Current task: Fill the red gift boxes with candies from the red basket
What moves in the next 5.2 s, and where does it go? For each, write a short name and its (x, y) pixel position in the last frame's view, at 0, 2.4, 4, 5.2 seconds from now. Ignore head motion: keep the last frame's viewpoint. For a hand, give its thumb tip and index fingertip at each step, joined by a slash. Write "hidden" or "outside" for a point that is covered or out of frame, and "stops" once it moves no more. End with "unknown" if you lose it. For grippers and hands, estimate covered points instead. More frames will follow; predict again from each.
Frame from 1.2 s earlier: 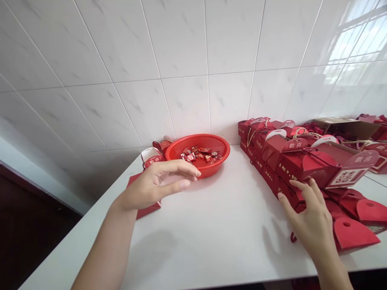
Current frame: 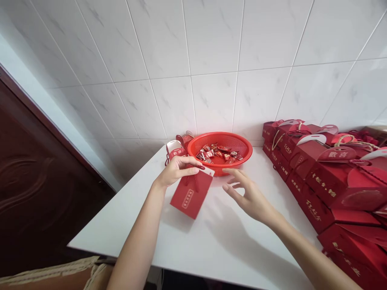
small red gift box with cord handles: (192, 192) (210, 192) (223, 184) (223, 184)
left hand: (201, 171)/(202, 167) (199, 194)/(201, 187) (209, 170)/(213, 163) (218, 158)/(225, 151)
right hand: (225, 185)/(220, 173) (221, 201)/(218, 185) (225, 153)/(227, 154) (229, 147)/(227, 143)

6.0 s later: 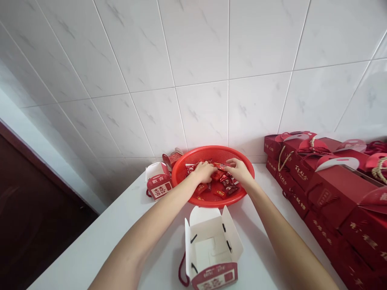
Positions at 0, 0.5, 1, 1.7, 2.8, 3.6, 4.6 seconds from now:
bunch of red and white candy packets: hidden (220, 167) (220, 168) (230, 174) (226, 173) (231, 177) (232, 171)
left hand: (211, 179)/(219, 176) (204, 161)/(202, 158) (226, 197)/(233, 189) (218, 177)/(222, 174) (211, 165)/(207, 167) (216, 171)/(218, 172) (220, 179)/(230, 176)

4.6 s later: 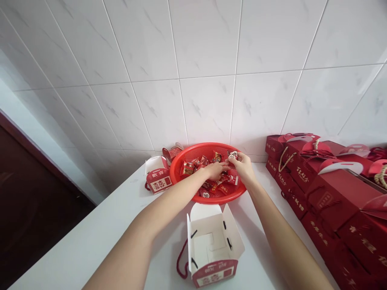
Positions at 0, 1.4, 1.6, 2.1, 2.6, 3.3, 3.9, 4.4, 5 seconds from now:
bunch of red and white candy packets: (233, 169) (229, 159) (229, 159) (229, 158) (229, 159) (229, 160) (225, 160) stops
left hand: (219, 176)/(229, 174) (210, 162)/(208, 161) (210, 167)/(213, 163) (201, 164)/(199, 162) (207, 165)/(204, 166) (222, 150)/(219, 157) (204, 191)/(208, 185) (207, 191)/(211, 186) (202, 167)/(206, 160)

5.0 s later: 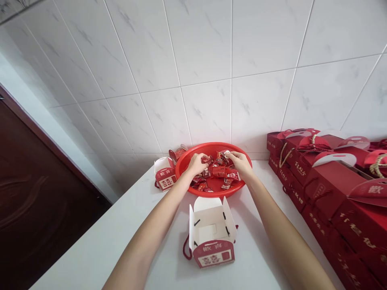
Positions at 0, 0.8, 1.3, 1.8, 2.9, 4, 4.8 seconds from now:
bunch of red and white candy packets: (224, 159) (223, 159) (222, 160) (222, 160) (222, 159) (228, 151) (225, 168)
red wrapped candy: hidden hidden hidden hidden (205, 171) (206, 167) (197, 203)
left hand: (205, 165)/(209, 159) (206, 191)/(207, 186) (206, 185)/(207, 181) (215, 166)/(219, 168) (199, 173)/(205, 172) (205, 165)/(210, 159) (207, 215)/(210, 211)
right hand: (224, 151)/(223, 157) (222, 153)/(222, 157) (222, 155)/(222, 158) (221, 154)/(220, 157) (223, 153)/(226, 157) (232, 144)/(234, 150) (228, 158)/(231, 163)

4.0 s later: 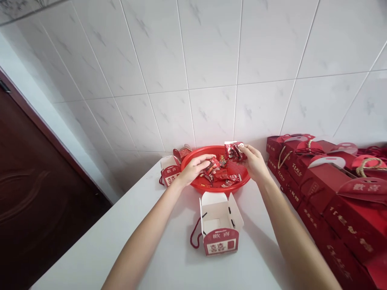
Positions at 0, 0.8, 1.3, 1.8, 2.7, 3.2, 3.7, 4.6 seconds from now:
small red gift box with cord handles: (220, 226) (220, 226) (220, 226) (220, 226) (216, 229) (217, 234) (219, 239) (214, 240)
bunch of red and white candy packets: (235, 151) (235, 166) (227, 169) (222, 170) (213, 204) (215, 214) (212, 222) (212, 229)
red wrapped candy: (212, 166) (207, 196) (200, 235) stops
left hand: (212, 164)/(216, 159) (221, 204)/(223, 201) unknown
right hand: (238, 146)/(239, 151) (241, 156)/(241, 161) (231, 158)/(232, 164) (224, 163)/(230, 169) (206, 198)/(222, 201) (210, 214)/(221, 214) (215, 214)/(219, 220) (218, 225)/(218, 228)

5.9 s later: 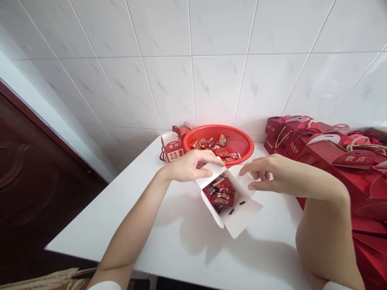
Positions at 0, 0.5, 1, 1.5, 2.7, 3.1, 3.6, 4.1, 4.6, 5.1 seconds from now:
small red gift box with cord handles: (225, 199) (220, 192) (217, 193) (217, 191) (216, 197) (217, 198) (227, 200) (238, 196) (231, 184) (238, 183)
left hand: (212, 173)/(225, 166) (212, 175)/(218, 169) (210, 192)/(218, 172) (214, 202)/(222, 178) (214, 194)/(209, 183) (216, 195)/(211, 182) (229, 189)/(236, 177) (229, 190)/(246, 151) (240, 179)/(226, 141) (239, 177)/(232, 147)
right hand: (248, 184)/(241, 181) (241, 190)/(236, 180) (234, 184)/(233, 185) (235, 183)/(229, 165) (234, 186)/(243, 201) (245, 185)/(249, 192) (245, 187)/(238, 177) (235, 175)/(235, 176) (233, 154)/(239, 164) (237, 157)/(241, 164)

